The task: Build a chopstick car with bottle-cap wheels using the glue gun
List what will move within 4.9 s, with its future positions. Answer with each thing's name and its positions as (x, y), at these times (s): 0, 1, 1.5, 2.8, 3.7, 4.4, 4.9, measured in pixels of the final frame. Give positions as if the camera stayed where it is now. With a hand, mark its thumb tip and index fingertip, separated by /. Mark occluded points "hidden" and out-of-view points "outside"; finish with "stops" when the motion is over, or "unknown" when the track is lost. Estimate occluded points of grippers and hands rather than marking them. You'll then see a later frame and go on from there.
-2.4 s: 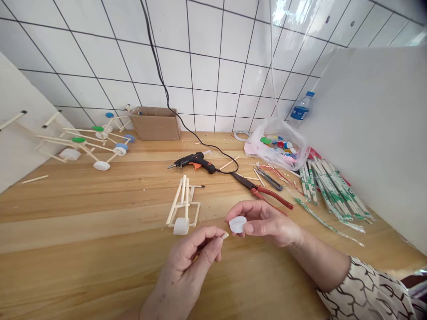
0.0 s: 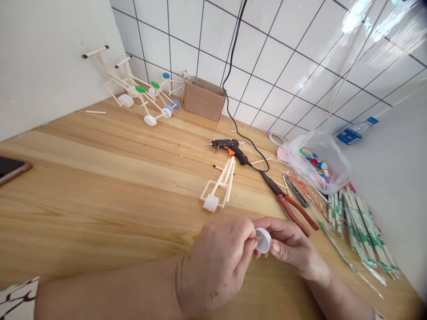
white bottle cap: (262, 240) (262, 243) (267, 245) (266, 256) (266, 259) (269, 259) (277, 234)
left hand: (250, 239)/(249, 248) (249, 242)/(255, 250) (253, 246)/(268, 252) (243, 252)/(253, 249) (242, 254)/(251, 254) (242, 253)/(250, 257) (254, 243)/(260, 244)
right hand: (272, 247)/(251, 234) (263, 255)/(251, 241) (265, 261)/(260, 254) (265, 270)/(270, 273) (267, 273)/(270, 275) (267, 271)/(276, 278) (276, 252)/(273, 247)

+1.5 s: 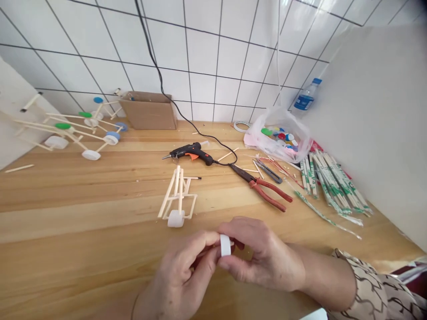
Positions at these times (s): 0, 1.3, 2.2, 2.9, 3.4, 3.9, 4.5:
white bottle cap: (225, 245) (228, 255) (229, 258) (231, 257) (234, 229) (230, 231) (228, 234)
left hand: (215, 250)/(231, 250) (209, 259)/(220, 251) (209, 261)/(219, 257) (209, 260)/(219, 260) (218, 245)/(224, 244) (216, 242)/(223, 248) (212, 238)/(216, 246)
right hand: (221, 265)/(220, 257) (226, 271)/(233, 272) (229, 273)/(234, 273) (230, 271)/(238, 275) (233, 249)/(231, 245) (229, 247)/(221, 239) (227, 251)/(219, 231)

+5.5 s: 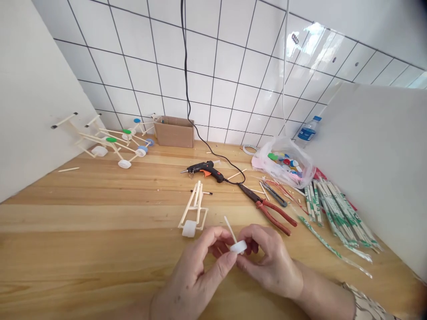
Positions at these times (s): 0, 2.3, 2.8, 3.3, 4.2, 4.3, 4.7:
white bottle cap: (238, 247) hidden hidden (218, 255) (213, 250) (212, 251) (212, 262)
short wooden stick: (231, 231) hidden hidden (236, 253) (226, 245) (228, 246) (235, 251)
white bottle cap: hidden hidden (292, 161) (277, 190) (244, 242) (246, 243) (242, 247)

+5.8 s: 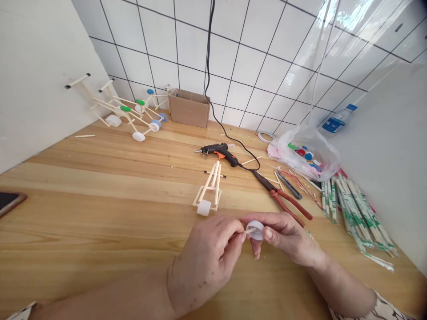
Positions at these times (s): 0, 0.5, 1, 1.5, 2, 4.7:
short wooden stick: (248, 231) (246, 235) (246, 240) hidden hidden hidden
white bottle cap: (256, 230) (253, 236) (255, 243) (268, 252) (268, 253) (268, 259)
left hand: (242, 235)/(248, 244) (243, 237)/(248, 245) (241, 241)/(246, 255) (239, 251)/(247, 259) (236, 255)/(249, 254) unknown
right hand: (264, 233)/(243, 221) (257, 251)/(241, 228) (252, 266)/(244, 228) (259, 281)/(258, 237) (274, 280)/(258, 263) (275, 288)/(268, 286)

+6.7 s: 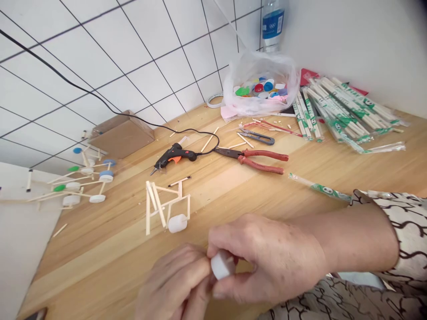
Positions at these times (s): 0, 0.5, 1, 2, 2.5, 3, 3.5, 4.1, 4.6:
white bottle cap: hidden hidden (194, 272) (194, 280) (193, 279) (198, 268) (196, 279) (195, 280) (195, 275)
short wooden stick: hidden (229, 236) (229, 245) (234, 263) hidden hidden hidden hidden hidden
white bottle cap: (222, 265) (222, 239) (221, 247) (228, 269) (229, 272) (225, 252) (225, 263) (227, 269) (223, 261)
right hand: (220, 300)/(217, 275) (215, 269)/(215, 240) (217, 282)/(215, 246) (233, 292)/(227, 277) (236, 295)/(235, 281) (228, 279)/(227, 257) (227, 291)/(227, 272) (227, 294)/(233, 280) (221, 285)/(221, 259)

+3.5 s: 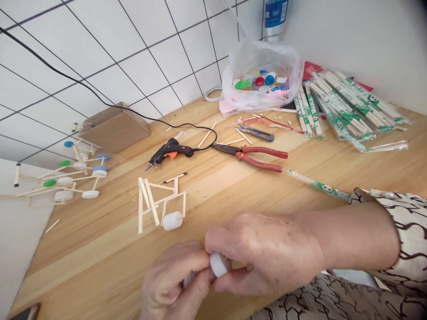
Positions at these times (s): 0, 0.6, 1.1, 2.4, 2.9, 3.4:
white bottle cap: (189, 279) (187, 281) (189, 275) (188, 278) (189, 262) (187, 265)
white bottle cap: (220, 264) (221, 270) (217, 261) (219, 266) (217, 250) (216, 248)
left hand: (207, 266)/(215, 280) (215, 268)/(219, 289) (206, 264)/(215, 276) (212, 263)/(214, 293) (207, 250)/(216, 257) (207, 252)/(219, 259)
right hand: (221, 293)/(221, 272) (221, 297)/(227, 282) (215, 286)/(216, 259) (217, 296)/(217, 268) (214, 282)/(215, 255) (213, 274)/(215, 251)

